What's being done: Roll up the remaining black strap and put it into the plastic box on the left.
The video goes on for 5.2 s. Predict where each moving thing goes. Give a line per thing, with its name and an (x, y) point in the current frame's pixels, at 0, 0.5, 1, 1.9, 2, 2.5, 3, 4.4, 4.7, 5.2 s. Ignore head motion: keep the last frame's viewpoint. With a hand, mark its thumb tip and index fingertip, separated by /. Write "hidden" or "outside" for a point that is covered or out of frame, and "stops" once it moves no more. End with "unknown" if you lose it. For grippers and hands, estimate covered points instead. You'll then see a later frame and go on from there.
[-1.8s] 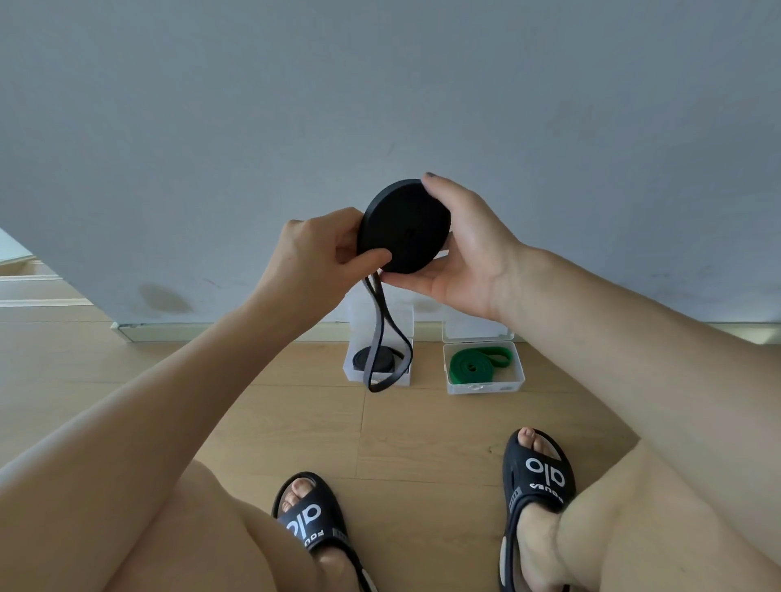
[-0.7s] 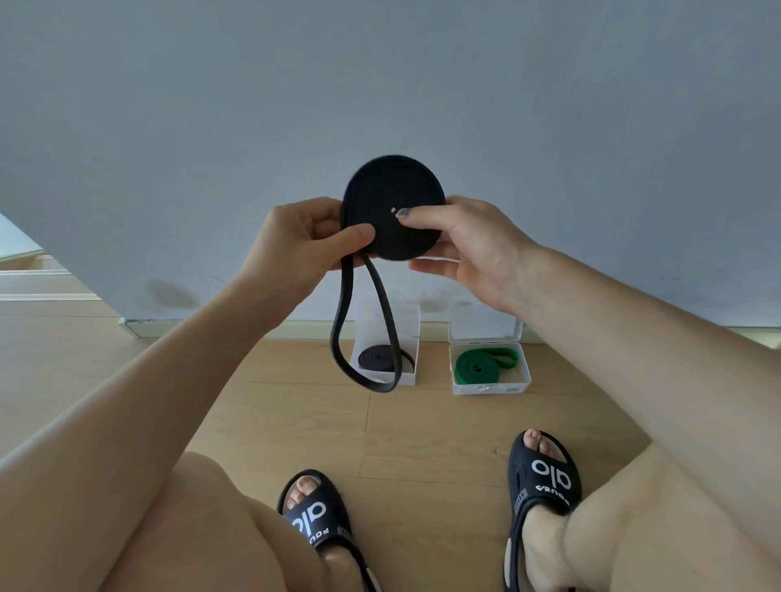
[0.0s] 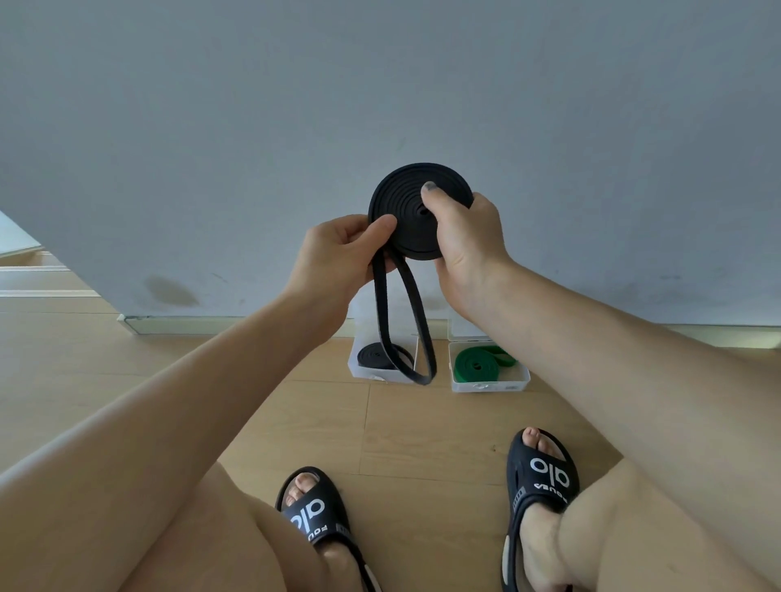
large coiled black strap: (420, 211) (416, 229) (406, 224) (405, 227) (400, 226) (397, 234) (406, 219) (397, 267) (383, 301) (385, 346)
left hand: (386, 222)/(397, 239) (380, 222)/(386, 234) (379, 205)/(383, 213) (376, 224)/(361, 243) (373, 223)/(350, 250) (371, 215)/(356, 250) (365, 210)/(372, 242) (367, 271)/(376, 280) (361, 296)/(366, 305) (366, 338)/(370, 340)
right hand: (418, 188)/(422, 202) (408, 197)/(409, 204) (410, 190)/(402, 202) (423, 181)/(398, 213) (425, 183)/(392, 218) (392, 201)/(399, 215) (417, 191)/(407, 218) (409, 248)/(412, 256) (400, 285)/(399, 297) (409, 340)/(404, 348)

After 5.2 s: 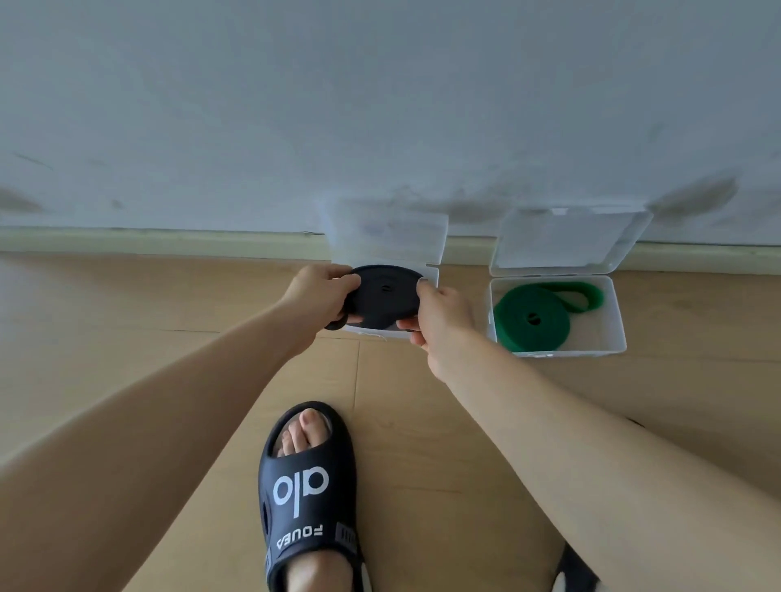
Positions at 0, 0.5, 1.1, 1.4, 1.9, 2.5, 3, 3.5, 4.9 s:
left hand: (351, 282)/(357, 283) (352, 282)/(356, 281) (370, 317)/(354, 288) (369, 314)/(349, 300) (353, 318)/(351, 306) (343, 308)/(342, 313) (337, 305)/(337, 292) (348, 302)/(347, 303) (361, 314)/(356, 307)
right hand: (426, 285)/(416, 295) (424, 280)/(416, 292) (427, 298)/(415, 293) (419, 302)/(421, 290) (381, 320)/(412, 299) (382, 316)/(417, 309) (380, 312)/(418, 307) (382, 310)/(420, 306) (384, 318)/(409, 307)

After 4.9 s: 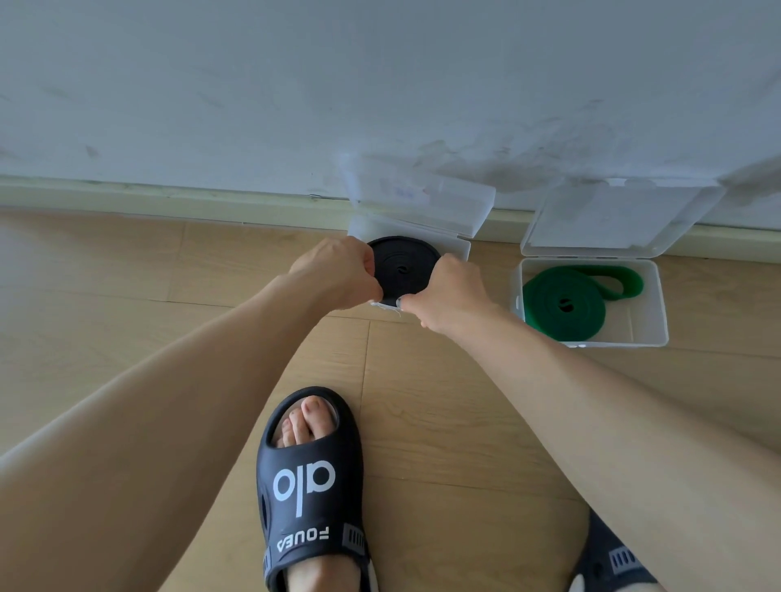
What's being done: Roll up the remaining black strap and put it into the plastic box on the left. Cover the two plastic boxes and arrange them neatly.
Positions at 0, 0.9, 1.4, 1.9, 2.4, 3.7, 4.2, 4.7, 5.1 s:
large coiled black strap: (402, 267) (400, 281) (400, 281) (416, 283) (419, 266) hidden hidden hidden hidden
translucent plastic box for black straps: (410, 249) (398, 259) (402, 265) (419, 283) (421, 274) (419, 277) (420, 271) (419, 274) (419, 265)
left hand: (374, 293)/(369, 286) (353, 250)/(363, 201) (362, 301)/(344, 258) (381, 278)/(362, 250) (395, 254)/(395, 235) (404, 323)/(392, 240) (387, 308)/(389, 237) (387, 290)/(392, 253) (387, 303)/(395, 233)
right hand: (400, 299)/(427, 287) (459, 224)/(462, 250) (432, 315)/(433, 231) (449, 304)/(440, 239) (437, 267)/(440, 228) (438, 319)/(444, 253) (435, 313)/(440, 245) (440, 303)/(436, 244) (430, 305)/(425, 215)

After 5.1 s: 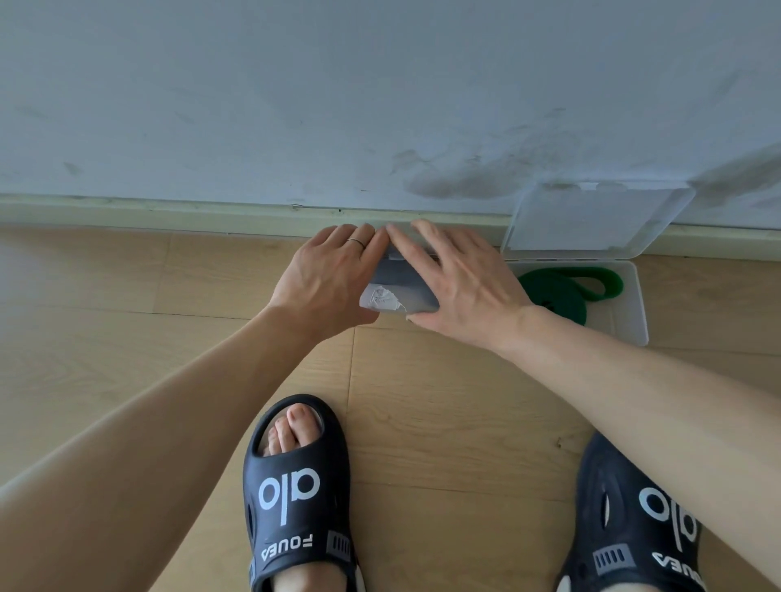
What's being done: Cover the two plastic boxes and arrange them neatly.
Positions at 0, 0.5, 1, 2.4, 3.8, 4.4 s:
left hand: (369, 310)/(374, 240) (403, 302)/(387, 242) (393, 243)/(389, 245) (387, 313)/(378, 234) stops
right hand: (412, 311)/(403, 222) (413, 307)/(409, 230) (415, 309)/(411, 232) (414, 310)/(428, 250) (433, 302)/(439, 244) (428, 309)/(433, 235)

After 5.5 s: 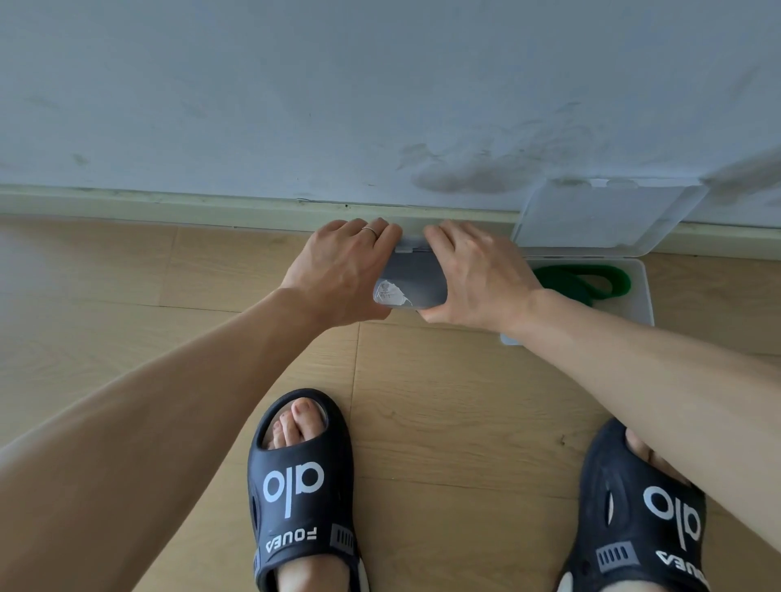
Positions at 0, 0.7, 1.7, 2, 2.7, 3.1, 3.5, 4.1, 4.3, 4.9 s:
translucent plastic box for black straps: (411, 269) (396, 276) (399, 281) (403, 282) (401, 278) (399, 278) (399, 278) (404, 281) stops
left hand: (381, 300)/(377, 248) (338, 230)/(368, 292) (376, 255)/(378, 272) (375, 255)/(378, 271) (395, 254)/(373, 283) (397, 250)/(379, 282) (393, 260)/(376, 279) (393, 285)/(394, 249) (392, 280)/(390, 249) (395, 277)/(387, 245)
right hand: (426, 308)/(438, 251) (426, 314)/(440, 254) (428, 242)/(419, 256) (435, 258)/(443, 266) (438, 264)/(440, 272) (437, 262)/(438, 273) (418, 270)/(425, 281) (427, 267)/(433, 282) (425, 264)/(430, 279) (431, 259)/(429, 273)

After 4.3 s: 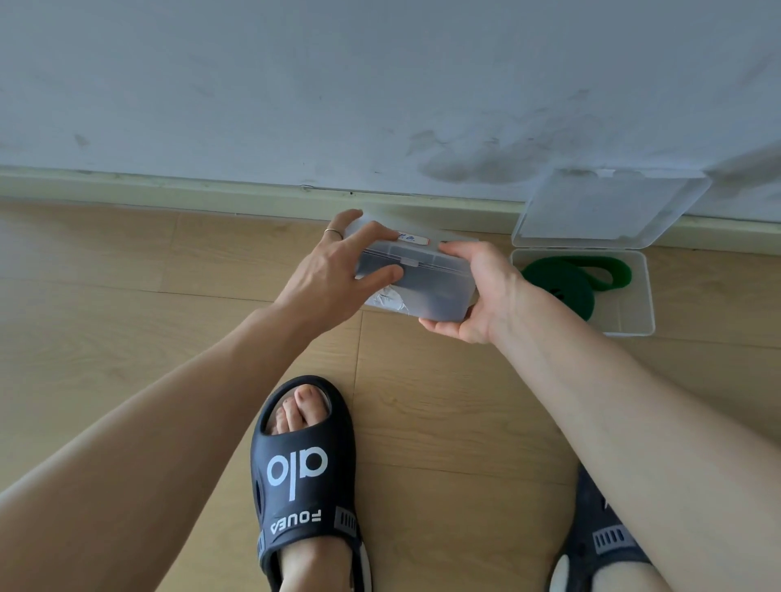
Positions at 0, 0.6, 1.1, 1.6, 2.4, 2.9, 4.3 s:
translucent plastic box for black straps: (411, 267) (411, 263) (408, 268) (408, 263) (396, 253) (389, 243) (389, 242)
translucent plastic box for green strap: (591, 267) (591, 267) (591, 267) (591, 267) (591, 267) (591, 267) (565, 261)
left hand: (397, 268)/(395, 237) (400, 264)/(393, 233) (388, 276)/(371, 239) (389, 258)/(373, 237) (376, 300)/(368, 231) (356, 274)/(372, 233) (520, 285)/(536, 238)
right hand: (430, 252)/(434, 268) (436, 248)/(433, 262) (434, 251)/(437, 262) (434, 245)/(432, 255) (427, 225)/(432, 245) (423, 239)/(431, 226) (562, 289)/(563, 240)

